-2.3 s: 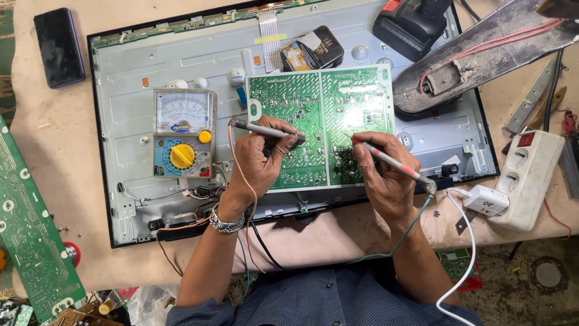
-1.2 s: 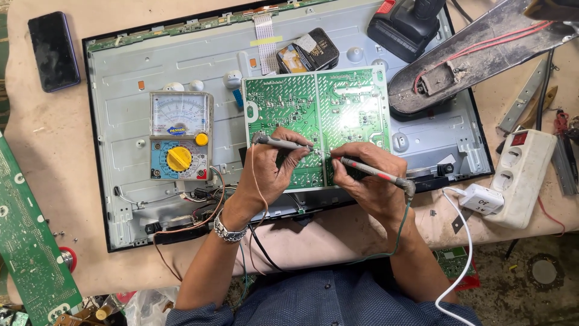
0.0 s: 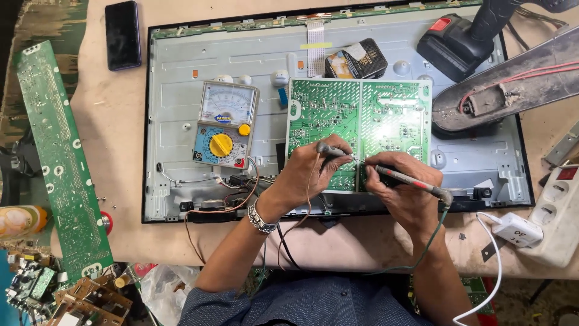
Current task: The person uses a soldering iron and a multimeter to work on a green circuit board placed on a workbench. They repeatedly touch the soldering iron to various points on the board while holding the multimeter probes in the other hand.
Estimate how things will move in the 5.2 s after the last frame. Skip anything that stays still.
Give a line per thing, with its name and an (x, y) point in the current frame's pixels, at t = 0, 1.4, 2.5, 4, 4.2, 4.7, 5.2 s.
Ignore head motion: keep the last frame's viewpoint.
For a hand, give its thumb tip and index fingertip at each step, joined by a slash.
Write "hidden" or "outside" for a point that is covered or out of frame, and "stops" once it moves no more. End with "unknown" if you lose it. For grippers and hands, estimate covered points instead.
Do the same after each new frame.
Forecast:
grey multimeter probe with black tip and brown lead: (336, 151) (333, 154) (330, 158) (331, 153) (329, 154) (334, 152) (347, 147)
grey multimeter probe with red tip and green lead: (409, 180) (410, 178) (414, 170) (405, 170) (433, 173) (451, 183) (448, 187)
left hand: (350, 154)/(353, 155) (352, 156)/(354, 156) (353, 160)/(355, 158) (351, 156)/(355, 157) (352, 159)/(356, 158) (358, 155)/(359, 156) (371, 154)/(374, 152)
right hand: (366, 164)/(365, 161) (366, 163)/(366, 162) (373, 154)/(369, 150) (363, 156)/(363, 153) (385, 154)/(384, 149) (415, 159)/(412, 152) (410, 161)/(406, 159)

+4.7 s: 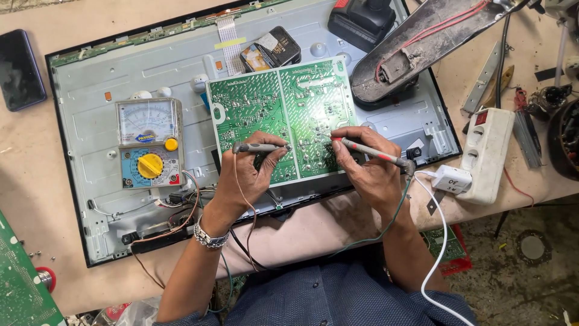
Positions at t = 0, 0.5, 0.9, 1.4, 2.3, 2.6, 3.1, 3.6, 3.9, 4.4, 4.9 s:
grey multimeter probe with black tip and brown lead: (261, 148) (272, 140) (283, 135) (287, 136) (287, 134) (288, 147) (295, 175) (295, 174) (298, 171) stops
grey multimeter probe with red tip and green lead: (374, 152) (372, 157) (371, 156) (370, 156) (367, 155) (375, 152) (370, 148) (367, 147) stops
left hand: (284, 146)/(286, 146) (297, 141)/(299, 139) (309, 140)/(311, 137) (306, 140)/(308, 137) (305, 138)/(306, 136) (311, 147)/(312, 142) (318, 159)/(314, 158) (319, 159)/(315, 159) (313, 159)/(313, 156) stops
right hand: (338, 136)/(333, 131) (334, 140)/(330, 139) (332, 142)/(331, 141) (329, 144)/(326, 144) (329, 144)/(324, 144) (333, 140)/(329, 137) (329, 136)/(325, 133) (324, 138)/(325, 137) (322, 143)/(323, 140) stops

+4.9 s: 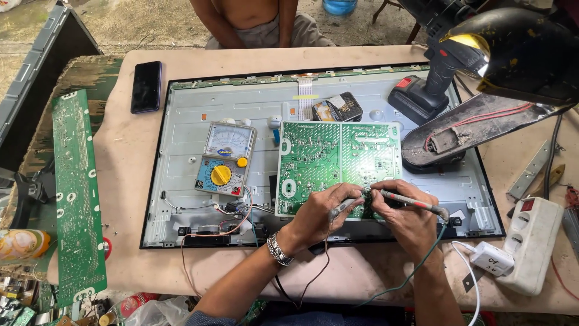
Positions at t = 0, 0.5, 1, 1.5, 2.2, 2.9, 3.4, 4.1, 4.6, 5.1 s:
grey multimeter probe with black tip and brown lead: (344, 206) (343, 206) (344, 205) (344, 205) (339, 195) (339, 195) (339, 194) (338, 195) stops
grey multimeter probe with red tip and green lead: (411, 201) (411, 200) (411, 200) (411, 200) (420, 207) (418, 204) (419, 205) (417, 208) stops
right hand: (374, 189)/(372, 189) (374, 188)/(373, 188) (374, 189)/(373, 187) (371, 186)/(371, 186) (381, 189)/(379, 188) (380, 191)/(377, 189) (381, 190)/(379, 188) (387, 191)/(387, 188) stops

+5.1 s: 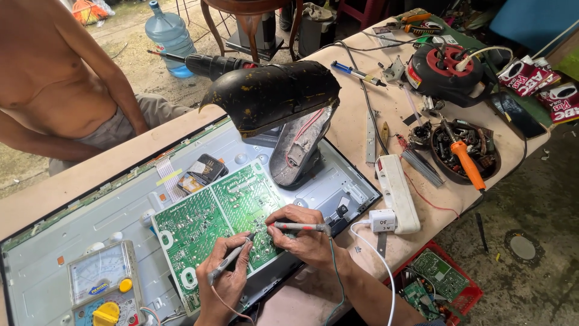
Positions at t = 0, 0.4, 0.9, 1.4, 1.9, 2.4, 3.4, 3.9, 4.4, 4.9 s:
grey multimeter probe with black tip and brown lead: (228, 259) (229, 257) (233, 257) (227, 257) (136, 265) (156, 254) (137, 262) (138, 264) (143, 258) (143, 259)
grey multimeter probe with red tip and green lead: (299, 226) (276, 287) outside outside (276, 227) (245, 203) (266, 203) (257, 214) (254, 213) (248, 216)
left hand: (251, 245)/(245, 243) (251, 244)/(245, 240) (251, 246)/(245, 243) (245, 244)/(240, 241) (157, 241)/(155, 242) (174, 232)/(172, 235) (154, 240)/(152, 242) (157, 238)/(157, 240) (162, 237)/(162, 239) (162, 237)/(161, 240)
right hand: (270, 226)/(268, 223) (246, 324)/(233, 320) outside outside/(232, 321) (244, 217)/(240, 208) (212, 212)/(215, 212) (233, 206)/(233, 204) (225, 215)/(223, 213) (224, 212)/(220, 211) (221, 218)/(218, 215)

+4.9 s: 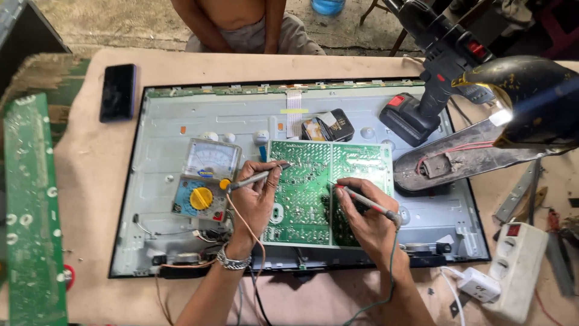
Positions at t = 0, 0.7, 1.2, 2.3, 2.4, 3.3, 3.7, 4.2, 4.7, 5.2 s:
grey multimeter probe with black tip and brown lead: (256, 177) (253, 178) (254, 178) (238, 176) (239, 177) (254, 178) (252, 179) (247, 178) stops
grey multimeter probe with red tip and green lead: (368, 202) (365, 205) (362, 206) (342, 187) (339, 185) (360, 202) (351, 196) (373, 201) (376, 205) (366, 204)
left hand: (281, 169)/(276, 170) (277, 169)/(273, 169) (278, 169)/(274, 168) (257, 171)/(260, 173) (258, 170)/(259, 173) (276, 171)/(273, 173) (273, 172)/(270, 175) (267, 171)/(266, 172) stops
right hand: (341, 187)/(338, 182) (338, 189)/(333, 183) (338, 190)/(333, 185) (305, 179)/(306, 166) (304, 179)/(304, 169) (331, 187)/(330, 180) (317, 184)/(316, 176) (341, 182)/(341, 175) (345, 180)/(343, 173) (337, 184)/(336, 177)

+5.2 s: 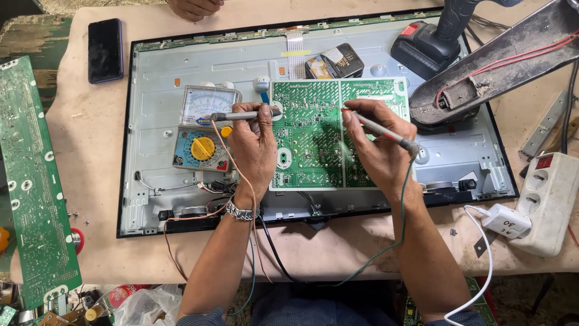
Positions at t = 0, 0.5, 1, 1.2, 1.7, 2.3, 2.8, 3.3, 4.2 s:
grey multimeter probe with red tip and green lead: (381, 130) (357, 140) (353, 142) (354, 141) (352, 142) (352, 143) (349, 145) (337, 139) (337, 137)
left hand: (265, 104)/(266, 108) (272, 107)/(269, 114) (268, 108)/(268, 116) (267, 107)/(268, 115) (270, 108)/(269, 115) (273, 109)/(271, 115) (277, 108)/(273, 114) stops
right hand: (348, 111)/(347, 104) (325, 124)/(321, 118) (321, 125)/(318, 119) (320, 126)/(318, 120) (319, 128)/(317, 120) (320, 129)/(318, 119) (316, 129)/(313, 121) (307, 129)/(303, 122) (305, 130)/(301, 124)

